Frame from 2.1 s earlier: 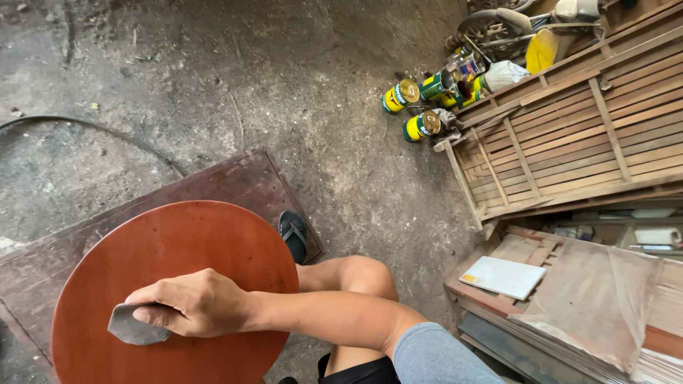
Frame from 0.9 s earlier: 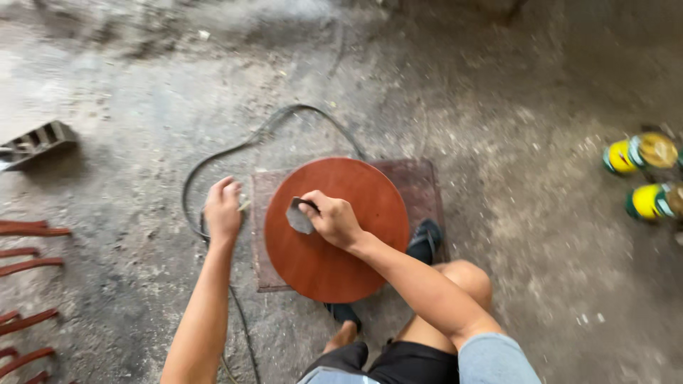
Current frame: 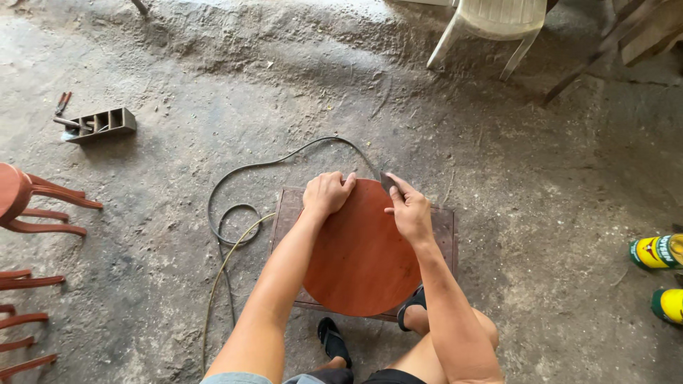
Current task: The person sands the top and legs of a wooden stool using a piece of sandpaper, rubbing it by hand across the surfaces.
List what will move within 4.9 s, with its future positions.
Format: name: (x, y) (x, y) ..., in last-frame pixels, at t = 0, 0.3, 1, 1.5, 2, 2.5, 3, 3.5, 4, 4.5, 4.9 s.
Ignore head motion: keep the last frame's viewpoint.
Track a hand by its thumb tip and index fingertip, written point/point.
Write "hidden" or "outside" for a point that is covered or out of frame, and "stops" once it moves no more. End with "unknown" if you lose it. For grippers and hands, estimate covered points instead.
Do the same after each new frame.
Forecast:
folded grey sandpaper: (388, 185) (376, 192) (372, 186) stops
right hand: (391, 186)/(389, 174) (382, 196)/(375, 178) (374, 191)/(371, 177) (368, 194)/(368, 179) stops

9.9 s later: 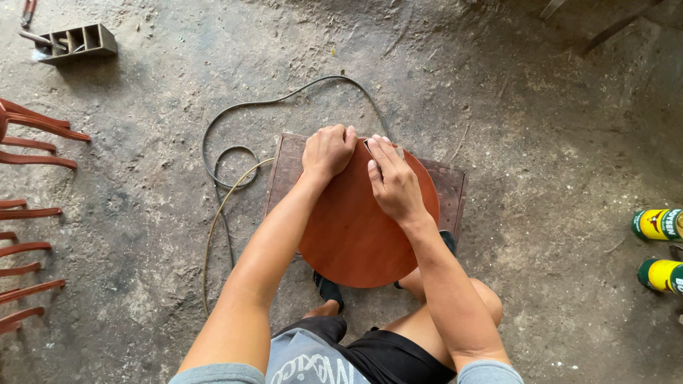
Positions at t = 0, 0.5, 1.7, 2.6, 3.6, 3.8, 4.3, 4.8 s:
round red-brown wooden stool: (367, 213) (366, 213) (360, 210) (343, 217) (346, 196) stops
folded grey sandpaper: (370, 148) (372, 148) (367, 160) (364, 162) (357, 147) (357, 152) (364, 153) (365, 150)
left hand: (351, 128)/(343, 140) (347, 124)/(342, 136) (352, 128)/(346, 137) (322, 171)/(300, 145) (281, 186)/(276, 184) (281, 185)/(277, 184) (288, 180)/(283, 175) (286, 183)/(282, 176)
right hand: (372, 162)/(371, 140) (372, 161)/(372, 141) (366, 174)/(369, 154) (363, 171)/(363, 152) (357, 161)/(358, 142) (359, 161)/(359, 142) (363, 162)/(365, 144) (365, 162)/(366, 144)

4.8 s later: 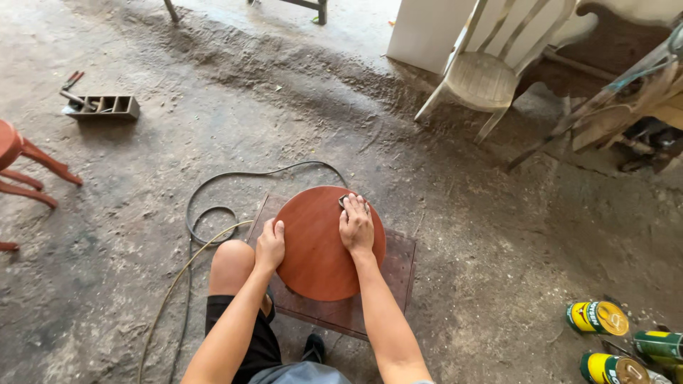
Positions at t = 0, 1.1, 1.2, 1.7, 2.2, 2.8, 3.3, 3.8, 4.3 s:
round red-brown wooden stool: (329, 243) (315, 240) (318, 238) (340, 244) (336, 254) (342, 261) stops
folded grey sandpaper: (346, 203) (376, 223) (378, 222) hidden hidden (375, 229) stops
left hand: (280, 222)/(276, 219) (279, 218)/(279, 214) (279, 218)/(280, 213) (311, 216)/(300, 204) (335, 206)/(333, 196) (345, 206)/(338, 205) (344, 202)/(330, 209) (339, 202)/(325, 208) (339, 205)/(325, 209)
right hand: (345, 211)/(347, 198) (374, 225)/(379, 217) (378, 227)/(383, 219) (365, 237)/(368, 224) stops

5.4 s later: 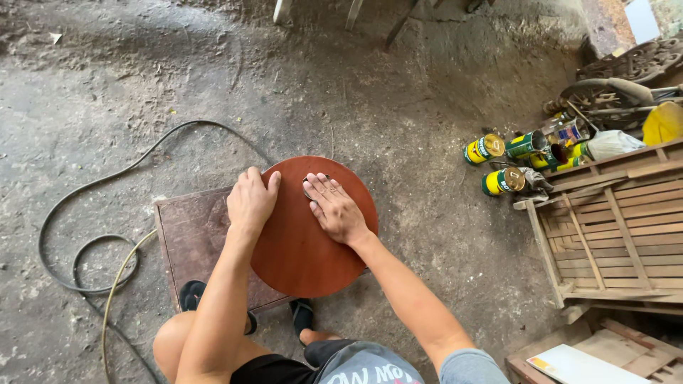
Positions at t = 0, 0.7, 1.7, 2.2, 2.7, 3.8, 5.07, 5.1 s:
round red-brown wooden stool: (309, 226) (308, 223) (312, 224) (313, 225) (315, 223) (307, 227) (293, 204) (293, 203)
folded grey sandpaper: (309, 188) (315, 181) (315, 180) (312, 188) (336, 173) (295, 247) (286, 223) (286, 221)
left hand: (278, 174)/(258, 178) (283, 168)/(259, 181) (282, 169)/(259, 182) (273, 165)/(260, 179) (270, 161)/(264, 176) (265, 178)/(256, 185) (278, 247)/(256, 228) (278, 246)/(257, 227)
right hand: (313, 204)/(308, 182) (320, 198)/(316, 179) (320, 197)/(315, 179) (315, 209)/(310, 186) (335, 197)/(333, 175) (301, 263)/(294, 242) (292, 239)/(285, 222) (291, 239)/(284, 222)

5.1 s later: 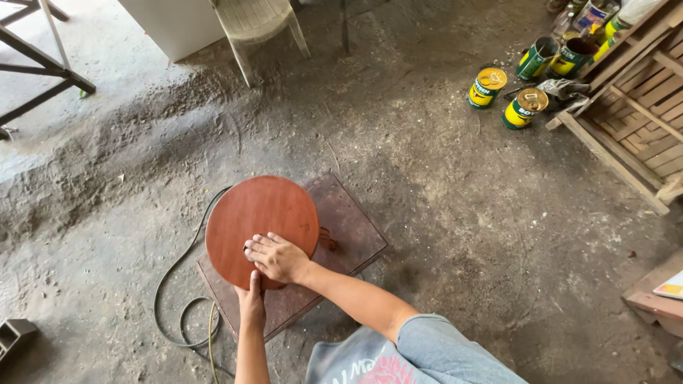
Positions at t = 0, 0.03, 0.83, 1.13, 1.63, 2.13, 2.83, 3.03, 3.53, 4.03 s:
round red-brown wooden stool: (263, 231) (262, 231) (258, 228) (244, 232) (221, 239) (235, 221) (242, 230) (242, 236) (252, 254) (266, 258)
folded grey sandpaper: (250, 251) (249, 249) hidden hidden (474, 264) (454, 305) (411, 344) (420, 345) (352, 209) (214, 218)
left hand: (255, 273)/(240, 262) (255, 272)/(240, 261) (252, 269)/(238, 265) (233, 270)/(221, 266) (233, 281)/(219, 299) (253, 268)/(261, 266) (259, 276)/(249, 266) (239, 284)/(239, 268) (229, 294)/(221, 295) (234, 307)/(210, 318)
right hand: (258, 263)/(249, 250) (258, 262)/(249, 250) (424, 308)/(429, 306) (465, 377)/outside (462, 254)/(466, 256) (438, 289)/(436, 298) (398, 329)/(403, 328) (402, 334)/(406, 338) (348, 202)/(344, 199) (218, 217)/(208, 225)

